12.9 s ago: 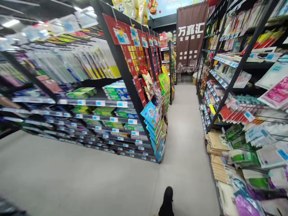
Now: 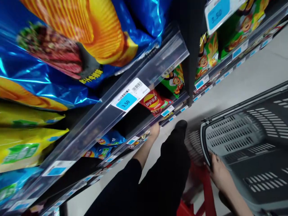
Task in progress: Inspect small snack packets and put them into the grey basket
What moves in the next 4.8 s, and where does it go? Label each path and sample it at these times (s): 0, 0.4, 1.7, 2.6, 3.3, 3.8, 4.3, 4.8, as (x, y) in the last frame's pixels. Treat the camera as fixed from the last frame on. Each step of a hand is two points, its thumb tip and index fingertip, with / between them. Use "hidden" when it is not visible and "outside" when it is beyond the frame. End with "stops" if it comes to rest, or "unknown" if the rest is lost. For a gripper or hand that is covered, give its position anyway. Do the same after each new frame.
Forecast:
grey shopping basket: (250, 150) (244, 151) hidden (264, 181) (246, 186) stops
small yellow snack packet: hidden (165, 122) hidden hidden hidden hidden outside outside
right hand: (206, 161)/(208, 152) (200, 160)/(202, 153) unknown

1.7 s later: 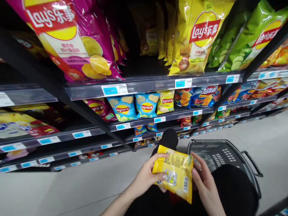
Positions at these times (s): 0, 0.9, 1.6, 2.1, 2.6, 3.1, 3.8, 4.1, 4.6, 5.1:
small yellow snack packet: (175, 172) (173, 152) (184, 156) (173, 166) (164, 155) (163, 150) (165, 147) (164, 149) (176, 158) (178, 157)
left hand: (167, 177)/(167, 158) (177, 153)/(165, 148) (185, 159)/(178, 157) (171, 167)/(170, 165) (162, 157)/(162, 157) (162, 150)/(156, 145) (161, 148)/(161, 148) (158, 149)/(158, 151) (164, 157)/(169, 154) (170, 157)/(168, 149)
right hand: (195, 168)/(194, 155) (207, 177)/(205, 175) (198, 158)/(194, 148) (179, 169)/(182, 170) (171, 154)/(171, 156) (166, 152)/(173, 149) (171, 145)/(171, 146) (172, 147)/(173, 151) (190, 156)/(185, 156) (190, 157)/(189, 150)

